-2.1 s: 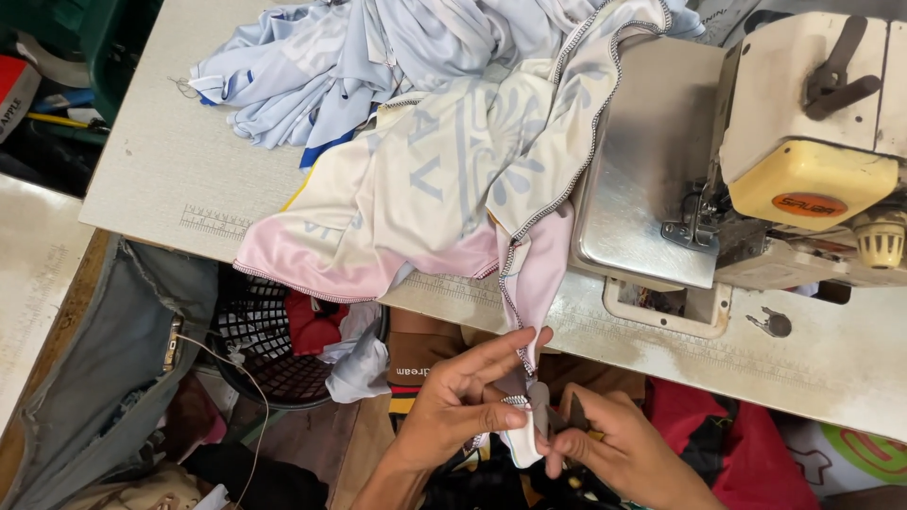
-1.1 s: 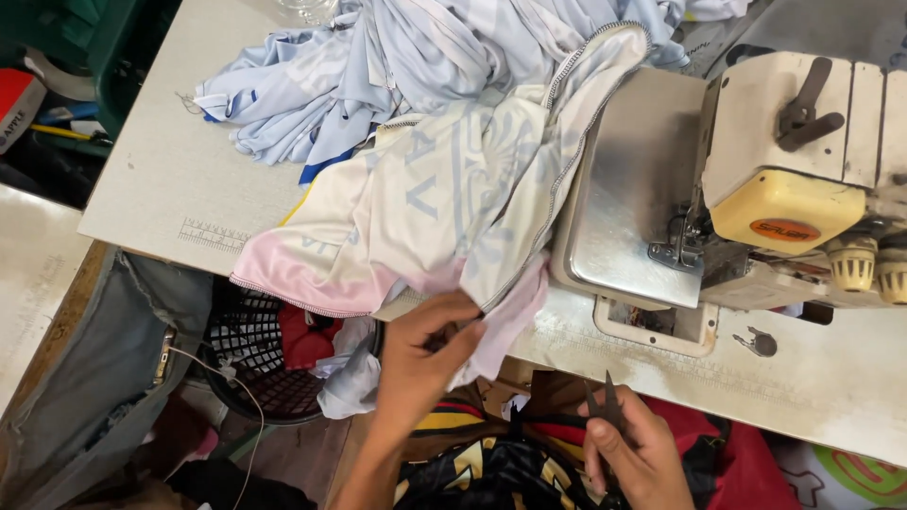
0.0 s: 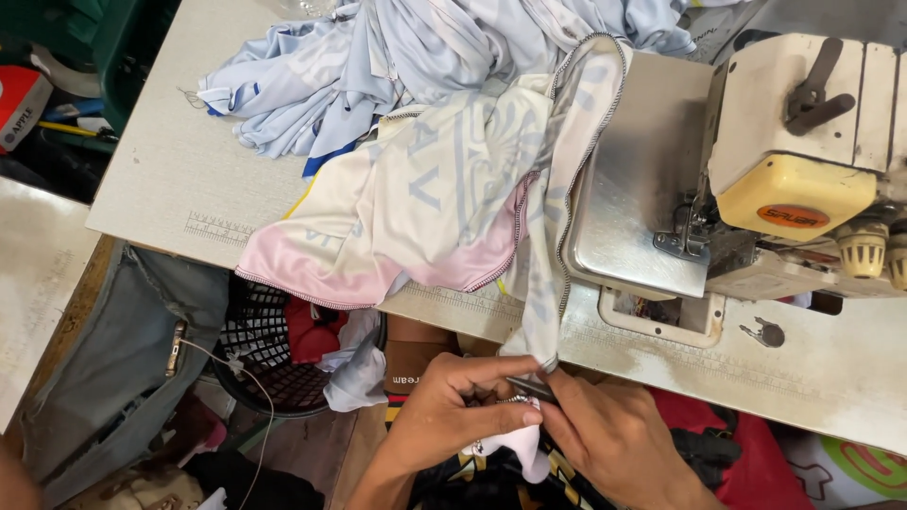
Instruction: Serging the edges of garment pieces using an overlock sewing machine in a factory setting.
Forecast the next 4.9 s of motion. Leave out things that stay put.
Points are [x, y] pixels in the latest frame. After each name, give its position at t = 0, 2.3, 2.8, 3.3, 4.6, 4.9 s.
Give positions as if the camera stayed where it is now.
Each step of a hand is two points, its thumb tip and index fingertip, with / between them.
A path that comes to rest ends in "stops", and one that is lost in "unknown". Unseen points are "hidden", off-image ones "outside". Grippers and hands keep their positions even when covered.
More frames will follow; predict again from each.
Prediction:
white printed jersey with pink and yellow panels: [446, 198] [263, 335] hidden [539, 160] [412, 196] [458, 252]
black-handled scissors: [546, 392] [838, 358] stops
right hand: [543, 406]/[548, 371] outside/[528, 485] unknown

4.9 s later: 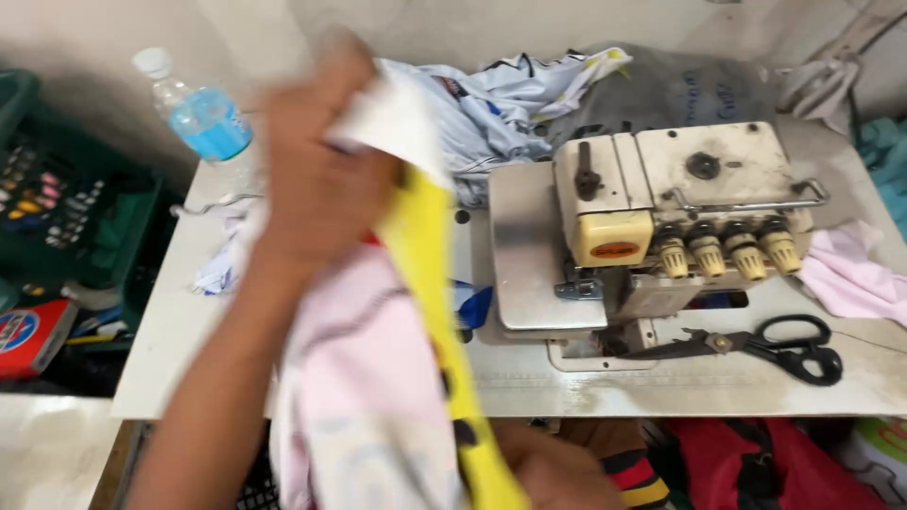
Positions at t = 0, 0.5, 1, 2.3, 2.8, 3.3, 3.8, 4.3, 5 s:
white printed jersey with pink and yellow panels: [376, 340] [393, 309] [398, 298] [413, 279] [412, 299] stops
pink and red sleeve piece: [853, 272] [853, 272] [853, 272] [853, 272] [848, 256] [767, 304] [628, 387] [620, 383] [626, 378]
left hand: [375, 162]/[377, 120] [535, 263]/[517, 241] [542, 310]/[547, 298] [577, 319]/[564, 247] [522, 303]/[522, 269] [613, 410]/[605, 359] [607, 364]/[603, 373] [590, 388]/[594, 381] [527, 349]/[546, 348]
right hand: [462, 494]/[465, 468] [570, 385]/[579, 353] [564, 404]/[559, 414] [720, 333]/[713, 322] [867, 263]/[854, 250] unknown

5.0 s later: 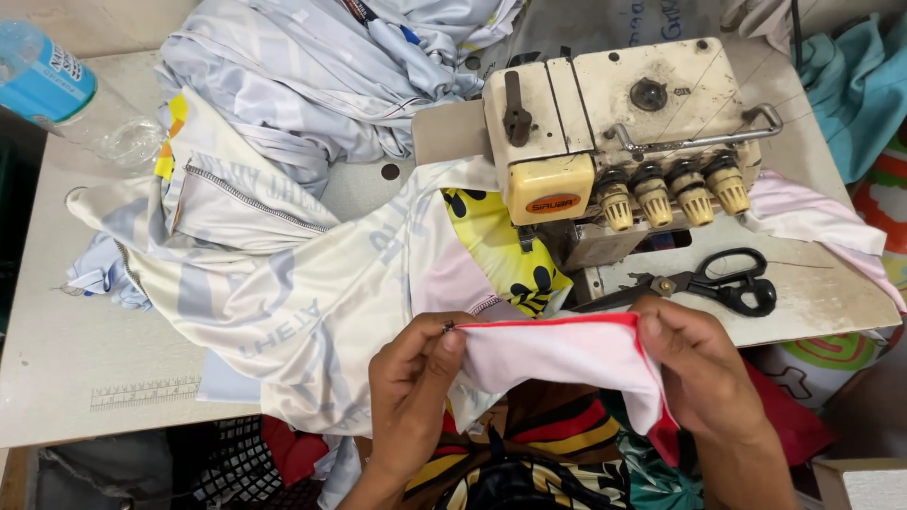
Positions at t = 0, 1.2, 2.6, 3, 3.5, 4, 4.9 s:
white printed jersey with pink and yellow panels: [326, 283] [326, 283] [326, 283] [326, 283] [326, 283] [312, 262] [301, 263]
pink and red sleeve piece: [567, 361] [700, 296] [798, 194] stops
pink and red sleeve piece: [815, 222] [826, 340] [524, 408] [504, 383] [462, 377] [488, 295] [471, 300]
left hand: [457, 334]/[481, 328] [765, 335]/[738, 243] [530, 401]/[514, 394] [481, 367]/[481, 380] [470, 323]/[441, 322] [493, 233]/[479, 226] [487, 261]/[466, 252]
right hand: [646, 320]/[641, 353] [867, 336]/[849, 310] [571, 374]/[557, 367] [537, 395]/[536, 350] [511, 409]/[524, 397] [545, 307]/[549, 294] [512, 333]/[523, 344]

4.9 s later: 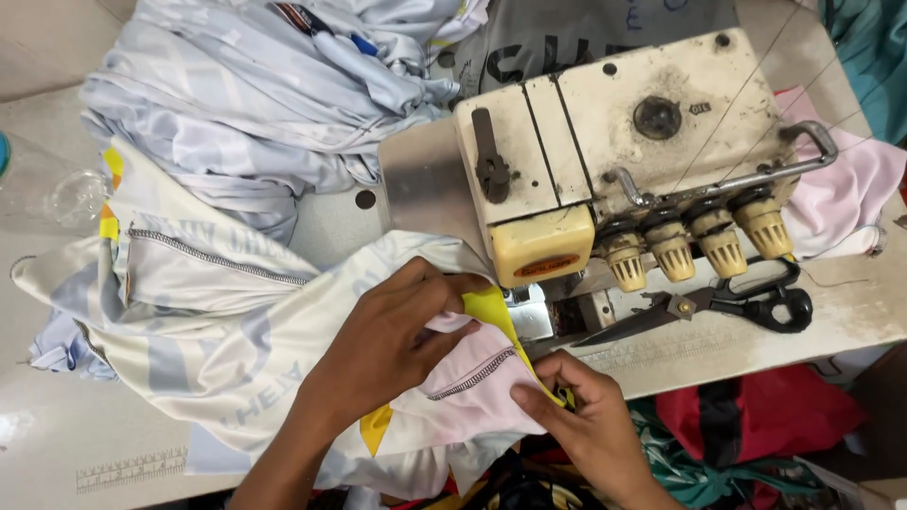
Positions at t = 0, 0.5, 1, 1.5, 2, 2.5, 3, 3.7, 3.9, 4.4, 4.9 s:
pink and red sleeve piece: [461, 382] [465, 370] [481, 367] [481, 352] [482, 351] [476, 345] [467, 336] [457, 302] [449, 267] [452, 328] [464, 372]
left hand: [477, 328]/[450, 322] [471, 301]/[483, 278] [484, 273]/[479, 244] [480, 251]/[474, 216] [480, 247]/[474, 212] [477, 233]/[470, 207] [467, 219]/[459, 204] [447, 312]/[431, 241] [441, 312]/[437, 256] [531, 450]/[531, 396] outside/[483, 494]
right hand: [515, 390]/[528, 399] [515, 384]/[517, 393] [543, 373]/[545, 378] [550, 347]/[562, 361] [556, 346]/[563, 353] [545, 361]/[559, 355] [544, 353]/[559, 333] [575, 372]/[590, 339] [589, 361]/[604, 331] [513, 417]/[516, 370] [516, 454]/[519, 423]

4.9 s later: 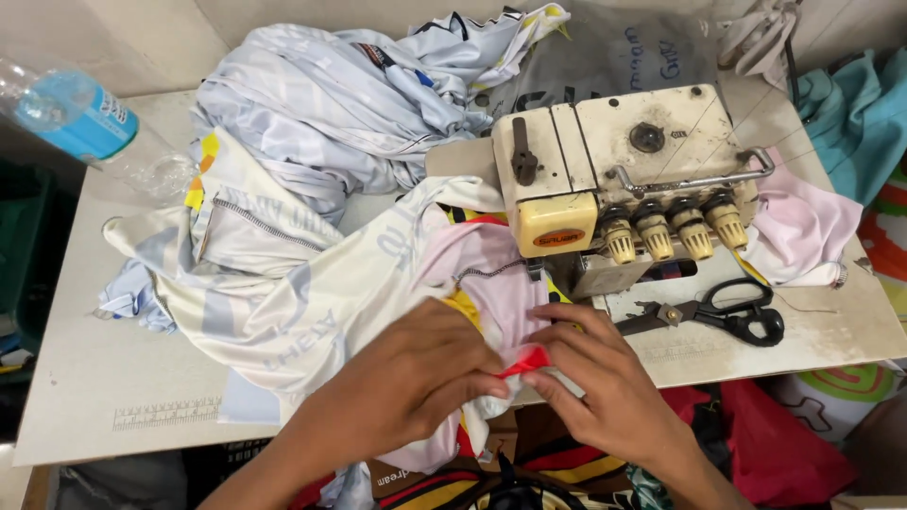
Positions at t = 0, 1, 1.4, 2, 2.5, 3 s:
pink and red sleeve piece: [489, 305] [495, 357] [511, 370] [512, 397] [509, 403] [518, 406]
left hand: [507, 395]/[500, 384] [471, 470]/[468, 472] [487, 449]/[490, 437] [507, 438]/[483, 394] [498, 411]/[484, 398] [503, 449]/[505, 435]
right hand: [523, 382]/[527, 364] [510, 397]/[519, 409] [534, 446]/[524, 426] [555, 468]/[551, 453] [550, 477]/[568, 455] [544, 487]/[590, 460]

